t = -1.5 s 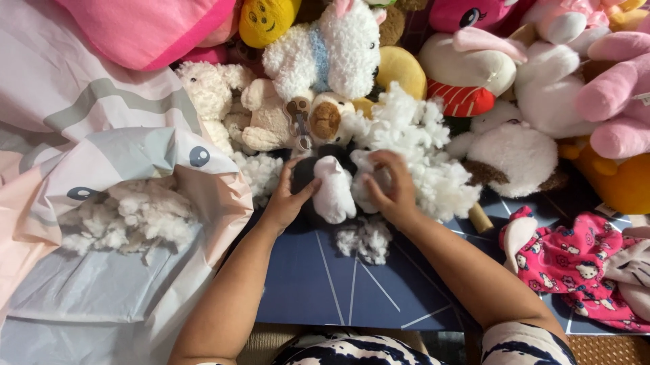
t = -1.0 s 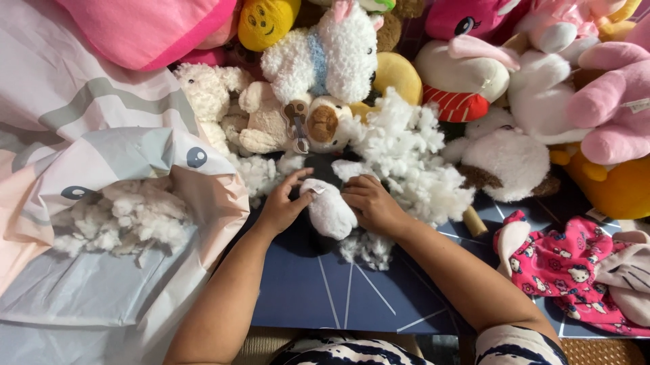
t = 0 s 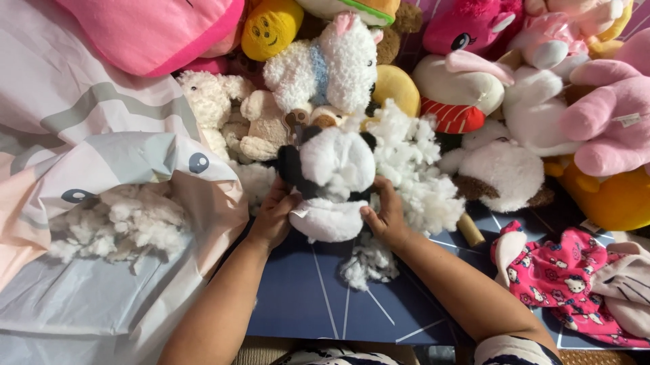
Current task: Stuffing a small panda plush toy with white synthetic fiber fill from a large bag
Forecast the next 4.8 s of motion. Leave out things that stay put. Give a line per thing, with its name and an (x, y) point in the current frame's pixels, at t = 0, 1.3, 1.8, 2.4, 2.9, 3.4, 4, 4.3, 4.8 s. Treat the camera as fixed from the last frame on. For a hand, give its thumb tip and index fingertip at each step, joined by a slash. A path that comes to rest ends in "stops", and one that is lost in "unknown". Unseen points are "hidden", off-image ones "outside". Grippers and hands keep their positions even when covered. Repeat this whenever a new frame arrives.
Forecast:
small black and white panda plush: (331, 185) (335, 210) (341, 205) (333, 197) (319, 191) (325, 192) (328, 190) (331, 200) (335, 193)
tuft of white fiber fill: hidden hidden hidden hidden (411, 201) (409, 175) (356, 189) (350, 197) (353, 185)
left hand: (305, 195)/(303, 167) (322, 223)/(331, 209) (338, 208)/(333, 185) (319, 202)/(316, 185) (311, 195)/(312, 183) (321, 203)/(309, 170) (340, 214)/(303, 166) (337, 205)/(310, 165) (320, 217)/(321, 204)
right hand: (365, 206)/(367, 183) (340, 231)/(322, 225) (357, 210)/(347, 202) (357, 187)/(359, 181) (422, 229)/(422, 178) (423, 188)/(417, 158) (366, 200)/(363, 203) (337, 219)/(359, 226) (344, 202)/(357, 205)

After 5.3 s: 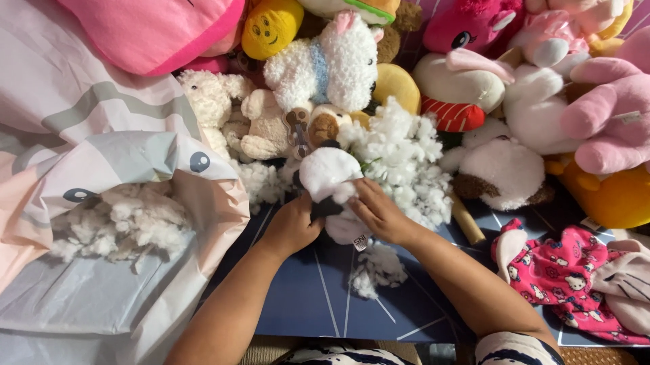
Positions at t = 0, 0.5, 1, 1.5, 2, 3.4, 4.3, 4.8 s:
small black and white panda plush: (333, 196) (334, 197) (334, 203) (332, 199) (331, 203) (331, 210) (332, 212) (324, 205)
left hand: (326, 215)/(316, 195) (326, 216)/(317, 190) (332, 222)/(319, 208) (328, 215)/(314, 201) (321, 223)/(315, 209) (330, 233)/(322, 221) (318, 231)/(314, 226) (315, 222)/(307, 218)
right hand: (349, 200)/(340, 189) (346, 196)/(346, 191) (331, 231)/(341, 226) (331, 218)/(339, 201) (322, 240)/(334, 228) (328, 224)/(357, 230) (333, 219)/(342, 225) (335, 222)/(329, 216)

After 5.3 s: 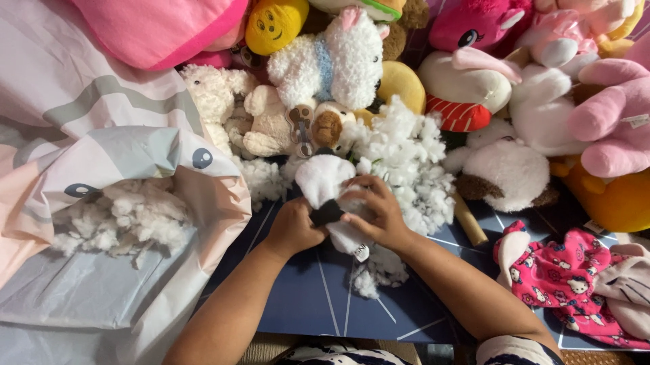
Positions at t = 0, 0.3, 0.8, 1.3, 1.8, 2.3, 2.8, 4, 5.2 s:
left hand: (331, 223)/(312, 220) (326, 214)/(310, 215) (344, 227)/(321, 213) (340, 231)/(322, 218) (337, 215)/(315, 217) (348, 226)/(327, 208) (338, 219)/(320, 211) (330, 215)/(317, 206) (334, 212)/(328, 200)
right hand: (341, 218)/(342, 199) (343, 208)/(342, 207) (322, 236)/(345, 218) (321, 243)/(346, 223) (335, 221)/(340, 202) (324, 232)/(347, 219) (328, 233)/(347, 219) (343, 223)/(341, 204) (341, 217)/(341, 206)

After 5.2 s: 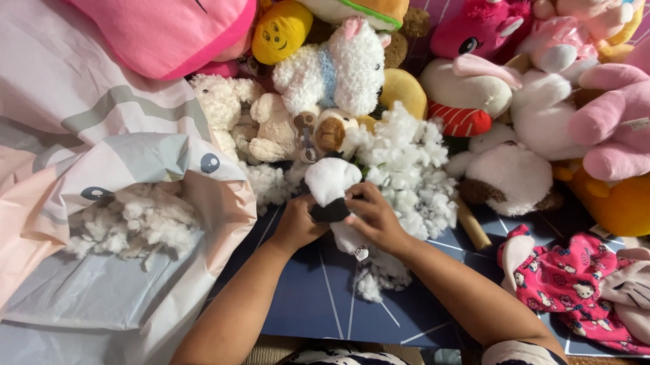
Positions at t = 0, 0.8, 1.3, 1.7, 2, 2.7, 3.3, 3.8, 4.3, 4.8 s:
left hand: (337, 216)/(331, 204) (339, 217)/(335, 189) (341, 221)/(334, 211) (334, 215)/(325, 187) (334, 219)/(333, 198) (337, 218)/(332, 194) (331, 214)/(329, 190) (341, 230)/(344, 211) (335, 220)/(332, 204) (295, 191)/(310, 212)
right hand: (343, 220)/(344, 209) (360, 201)/(349, 194) (339, 231)/(356, 223) (361, 207)/(348, 200) (343, 232)/(349, 221) (345, 228)/(359, 223) (355, 215)/(348, 214) (344, 242)/(346, 219) (362, 209)/(358, 221) (334, 232)/(348, 221)

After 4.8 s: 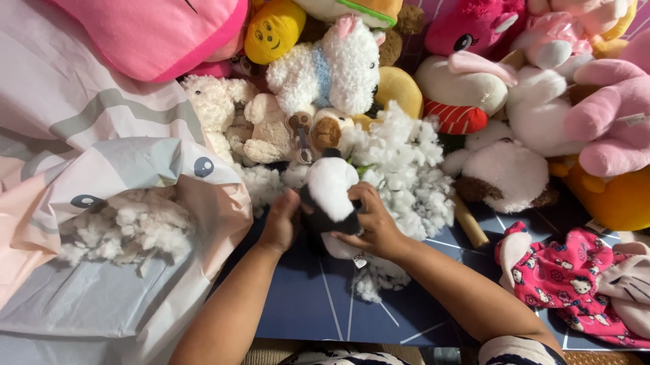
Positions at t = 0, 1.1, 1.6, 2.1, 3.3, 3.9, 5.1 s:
tuft of white fiber fill: hidden hidden hidden (389, 168) (385, 160) (376, 174) hidden
left hand: (292, 192)/(307, 213) (318, 196)/(301, 161) (336, 212)/(324, 211) (322, 214)/(314, 190) (328, 223)/(321, 200) (330, 216)/(321, 195) (338, 227)/(325, 215)
right hand: (332, 233)/(346, 221) (338, 219)/(350, 186) (353, 192)/(350, 172) (371, 168)/(376, 158) (383, 183)/(376, 156) (367, 186)/(369, 157) (348, 210)/(341, 200)

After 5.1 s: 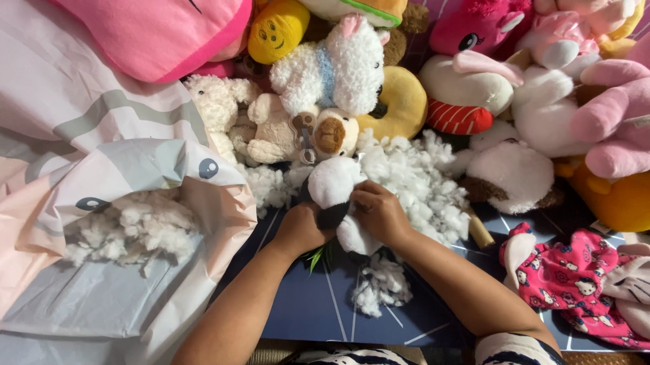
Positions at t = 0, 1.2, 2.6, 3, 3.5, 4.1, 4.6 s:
left hand: (342, 226)/(328, 214) (328, 217)/(319, 215) (328, 219)/(310, 222) (337, 223)/(318, 227) (330, 217)/(312, 229) (328, 217)/(311, 221) (327, 219)/(308, 224)
right hand: (352, 210)/(345, 199) (352, 198)/(356, 185) (346, 212)/(333, 205) (322, 248)/(321, 216) (327, 238)/(328, 206) (352, 183)/(359, 169) (345, 209)/(333, 204)

